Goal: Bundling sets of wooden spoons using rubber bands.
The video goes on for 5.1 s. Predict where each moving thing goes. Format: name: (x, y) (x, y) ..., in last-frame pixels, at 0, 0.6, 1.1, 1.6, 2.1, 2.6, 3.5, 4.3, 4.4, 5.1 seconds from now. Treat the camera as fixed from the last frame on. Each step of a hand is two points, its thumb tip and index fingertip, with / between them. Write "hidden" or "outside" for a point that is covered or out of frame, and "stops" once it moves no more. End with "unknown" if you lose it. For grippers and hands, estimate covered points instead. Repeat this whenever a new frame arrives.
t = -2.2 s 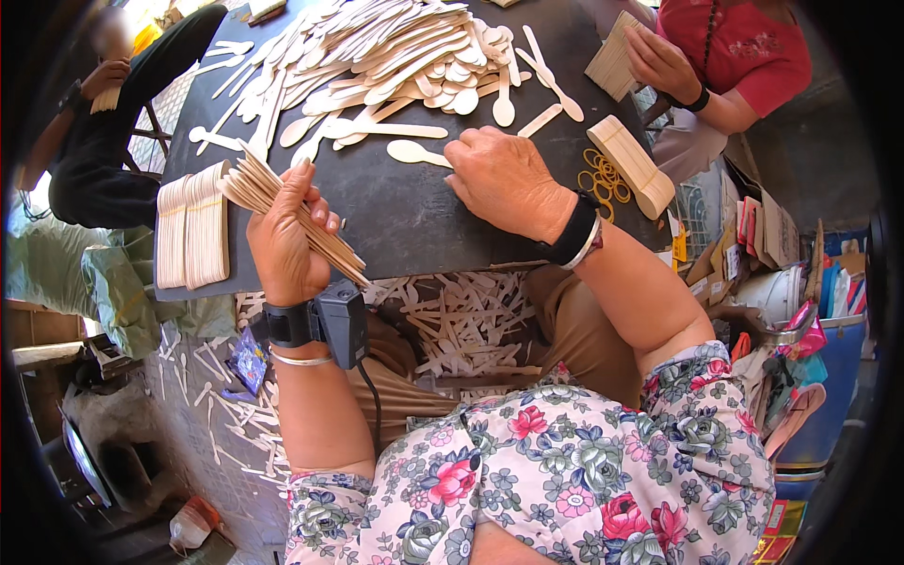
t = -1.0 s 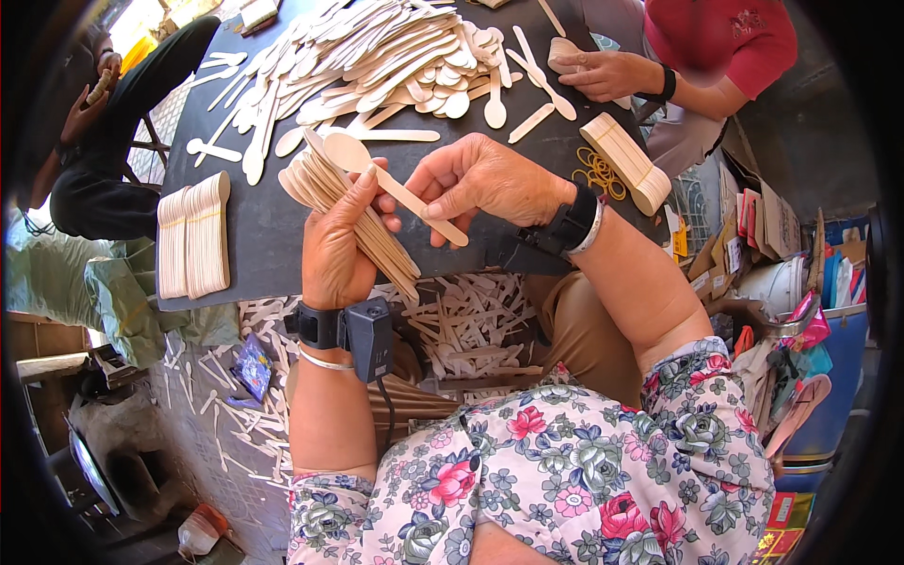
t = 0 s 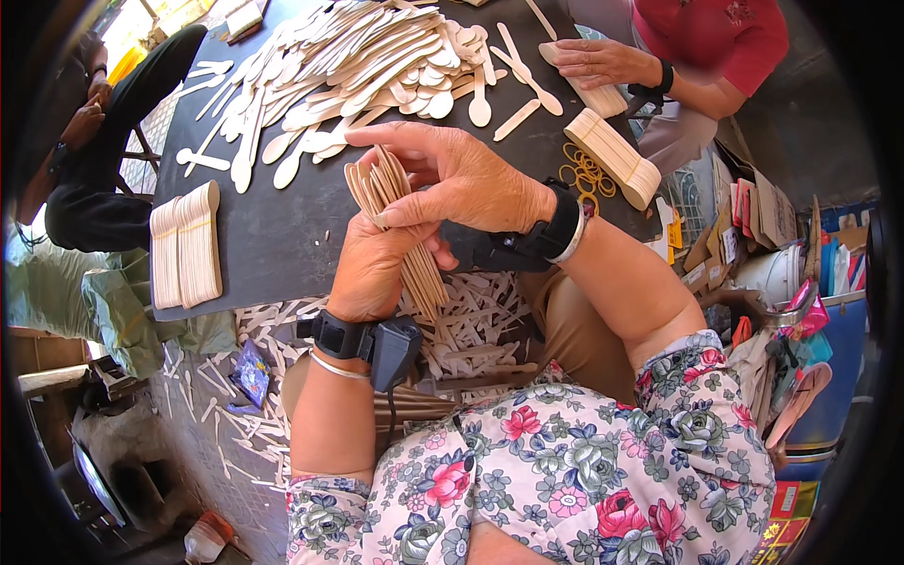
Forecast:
stack of wooden spoons: (398, 229) (413, 254) (385, 236) (322, 229) (301, 219) (276, 225) (301, 222) (303, 225) (304, 222) (333, 217)
wooden spoon: (336, 138) (336, 138) (336, 138) (325, 134) (314, 181) (314, 197) (300, 199) hidden hidden hidden
wooden spoon: hidden hidden hidden (338, 138) (338, 138) (338, 138) (338, 138) (355, 155) (355, 162) (350, 198)
left hand: (428, 212)/(429, 207) (446, 224)/(438, 213) (407, 188)/(416, 209) (306, 182)/(324, 190) (288, 171)/(308, 156) (266, 183)/(272, 172) (290, 178)/(306, 165) (283, 186)/(297, 187) (286, 186)/(299, 187) (329, 173)/(348, 161)
right hand: (387, 224)/(354, 149) (373, 244)/(350, 213) (388, 152)/(402, 129) (397, 144)/(400, 144) (381, 209)/(370, 214) (384, 220)/(372, 226) (370, 219)/(372, 215) (389, 167)/(395, 161) (389, 169)/(397, 164) (368, 190)/(368, 197)

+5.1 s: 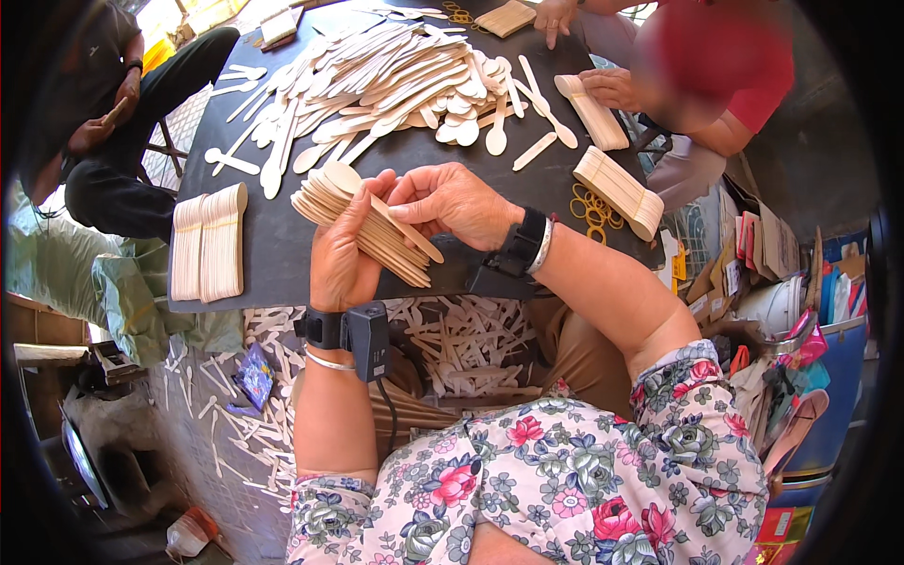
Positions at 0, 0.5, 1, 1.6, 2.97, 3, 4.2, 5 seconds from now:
stack of wooden spoons: (362, 229) (350, 232) (350, 236) (348, 236) (376, 221) (370, 221) (345, 203) (391, 229)
wooden spoon: hidden hidden hidden (406, 160) (443, 213) stops
wooden spoon: hidden hidden hidden (403, 174) (458, 222) (458, 222) (458, 222) hidden
left hand: (362, 188)/(379, 179) (338, 194)/(346, 196) (344, 195)/(353, 198) (342, 198)/(352, 195) (377, 224)/(369, 187) (372, 225)/(365, 189) (373, 207)/(360, 186) (401, 229)/(408, 196)
right hand: (397, 207)/(397, 213) (456, 112)/(466, 114) (442, 129)/(430, 98) (452, 164)/(450, 163) (421, 176)/(405, 171) (419, 176)/(403, 171) (448, 190)/(450, 166) (437, 168)/(431, 174)

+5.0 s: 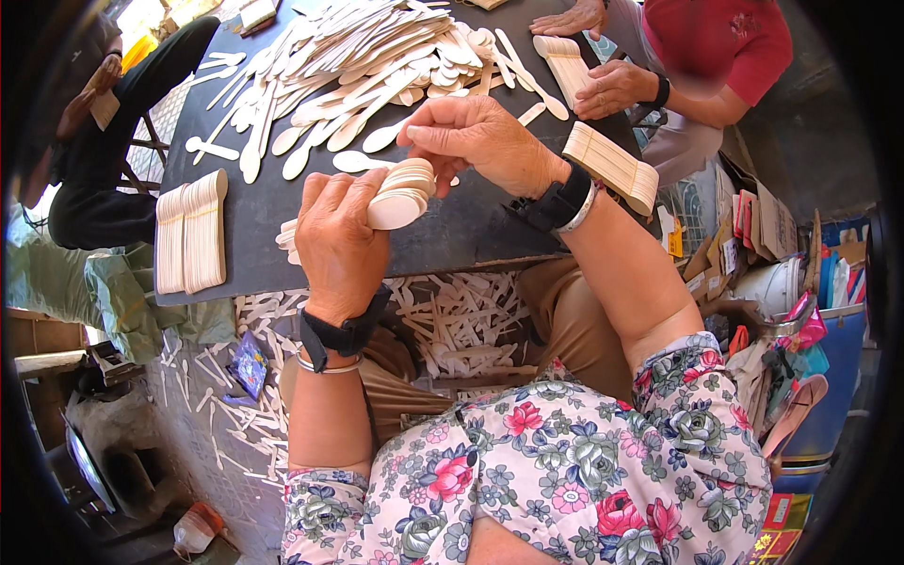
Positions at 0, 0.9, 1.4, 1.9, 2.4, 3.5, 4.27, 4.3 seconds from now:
stack of wooden spoons: (370, 208) (296, 206) (306, 208) (311, 215) (308, 219) (361, 221) (344, 226) (343, 227)
wooden spoon: (367, 164) (373, 178) (354, 173) (319, 180) (322, 194) hidden hidden hidden
left hand: (381, 207)/(386, 173) (314, 171)/(310, 159) (306, 170)/(320, 161) (311, 185)/(328, 150) (311, 203)/(337, 158) (404, 220)/(409, 183) (376, 194)/(379, 194) (376, 194)/(378, 196)
right hand: (414, 141)/(409, 148) (425, 205)/(410, 205) (415, 213)/(405, 203) (394, 216)/(363, 185) (401, 222)/(370, 195) (404, 174)/(410, 165) (403, 196)/(411, 193) (403, 196)/(411, 193)

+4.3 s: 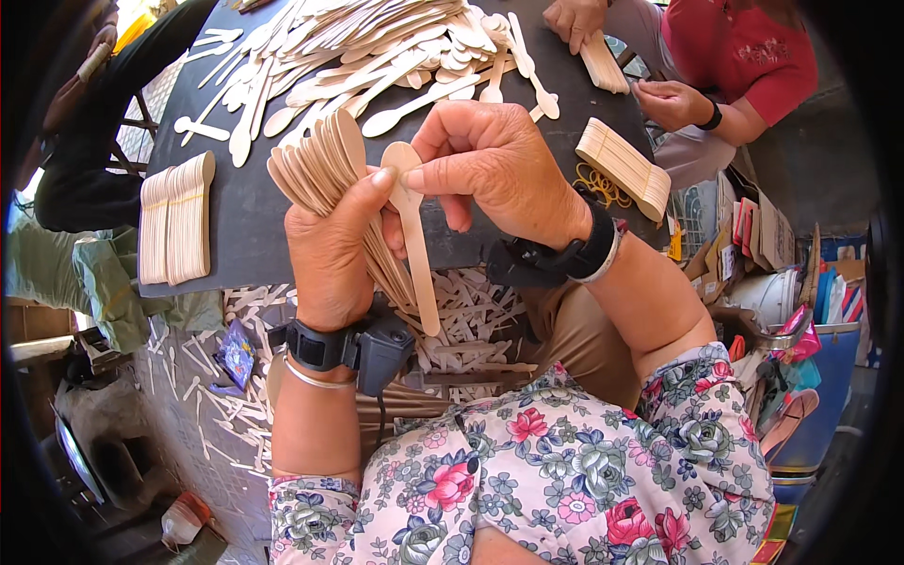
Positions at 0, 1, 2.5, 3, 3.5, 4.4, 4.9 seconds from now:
stack of wooden spoons: (346, 209) (308, 193) (348, 195) (336, 195) (339, 199) (352, 188) (348, 193)
narrow-headed wooden spoon: (412, 236) (437, 245) hidden hidden hidden hidden hidden
wooden spoon: hidden hidden hidden (386, 75) (395, 122) (361, 161) hidden
left hand: (385, 173)/(387, 176) (328, 151)/(335, 157) (343, 147)/(359, 152) (325, 150)/(334, 157) (337, 152)/(350, 155) (350, 145)/(367, 140) (328, 149)/(351, 147)
right hand: (416, 177)/(424, 175) (415, 217)/(436, 226) (394, 152)/(407, 147) (413, 82)/(408, 79) (398, 141)/(417, 151) (386, 182)/(408, 178) (382, 201)/(385, 204)

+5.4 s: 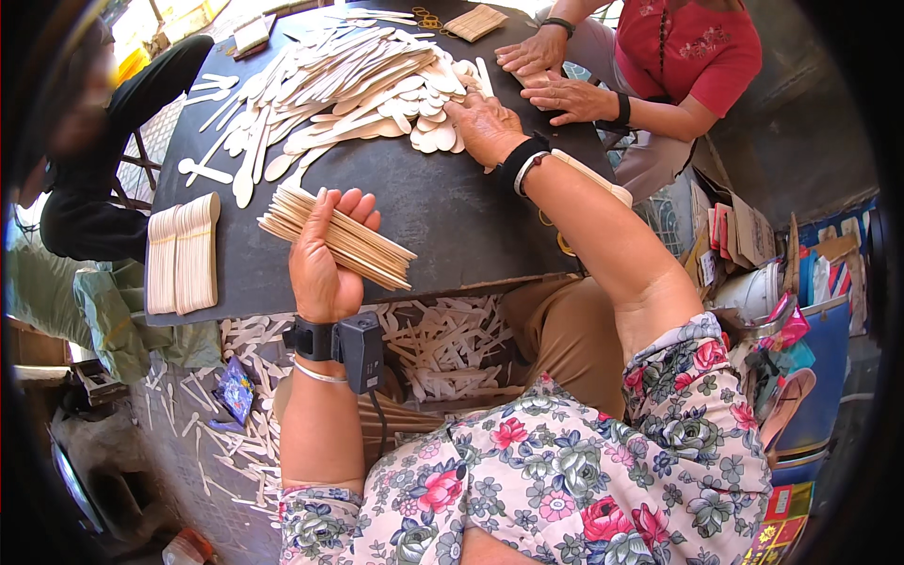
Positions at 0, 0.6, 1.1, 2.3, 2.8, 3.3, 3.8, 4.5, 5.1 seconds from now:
stack of wooden spoons: (338, 236) (342, 236) (350, 241) (358, 233) (371, 232) (358, 241) (366, 237) (358, 237) (351, 236)
wooden spoon: hidden (403, 150) (405, 162) (396, 168) hidden hidden hidden hidden hidden
wooden spoon: hidden (406, 161) (380, 154) (489, 181) (489, 181) (426, 171) (395, 207) hidden hidden
left hand: (321, 199)/(337, 195) (328, 194)/(343, 197) (346, 199)/(359, 201) (358, 202)/(367, 192) (380, 214)/(383, 195) (360, 215)/(363, 206) (369, 204)/(374, 205) (359, 206)/(363, 203) (353, 206)/(358, 204)
right hand: (467, 131)/(451, 112) (432, 161)/(432, 158) (412, 175)/(411, 180) (397, 169)/(387, 184) (382, 192)/(367, 163) (457, 188)/(459, 189) (418, 228)/(410, 218) (444, 129)/(440, 118) (468, 154)/(468, 152)

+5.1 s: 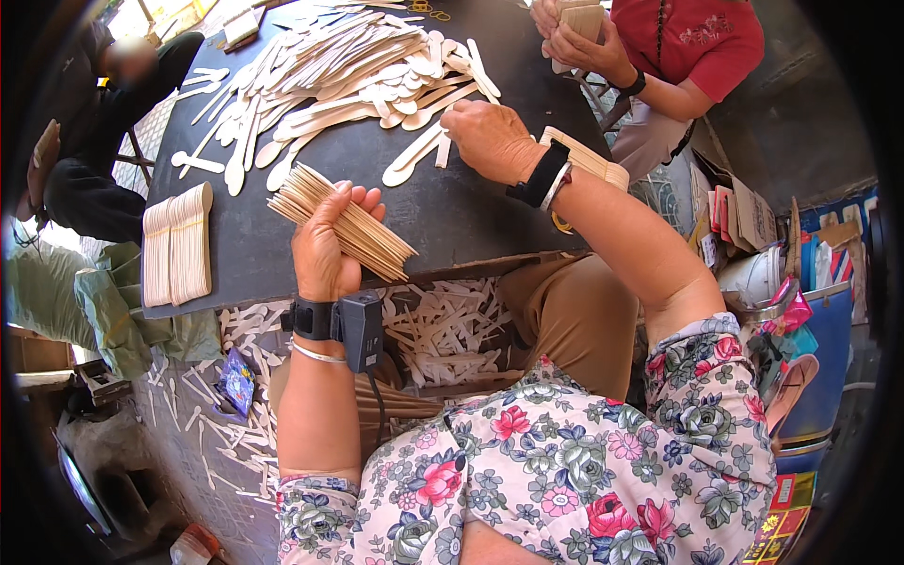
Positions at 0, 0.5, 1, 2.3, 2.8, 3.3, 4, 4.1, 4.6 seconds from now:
stack of wooden spoons: (342, 220) (342, 221) (324, 219) (321, 212) (375, 225) (355, 221) (351, 224) (355, 220) (350, 215)
wooden spoon: (417, 147) (412, 158) (428, 164) (417, 162) (413, 222) hidden hidden hidden hidden
wooden spoon: (414, 161) (414, 161) (414, 161) (414, 161) (411, 162) (409, 162) (390, 180) (382, 189) hidden
left hand: (343, 190)/(349, 187) (342, 191)/(350, 187) (325, 185)/(329, 185) (341, 181)/(341, 175) (404, 209)/(409, 192) (372, 194)/(374, 190) (363, 194)/(366, 190) (365, 191)/(369, 182) (355, 187)/(357, 178)
right hand: (460, 135)/(460, 133) (449, 146)/(449, 144) (439, 156)/(441, 158) (458, 148)/(461, 144) (412, 179)/(399, 166) (437, 150)/(432, 135) (415, 186)/(405, 181) (404, 195)/(399, 196) (412, 168)/(428, 160)

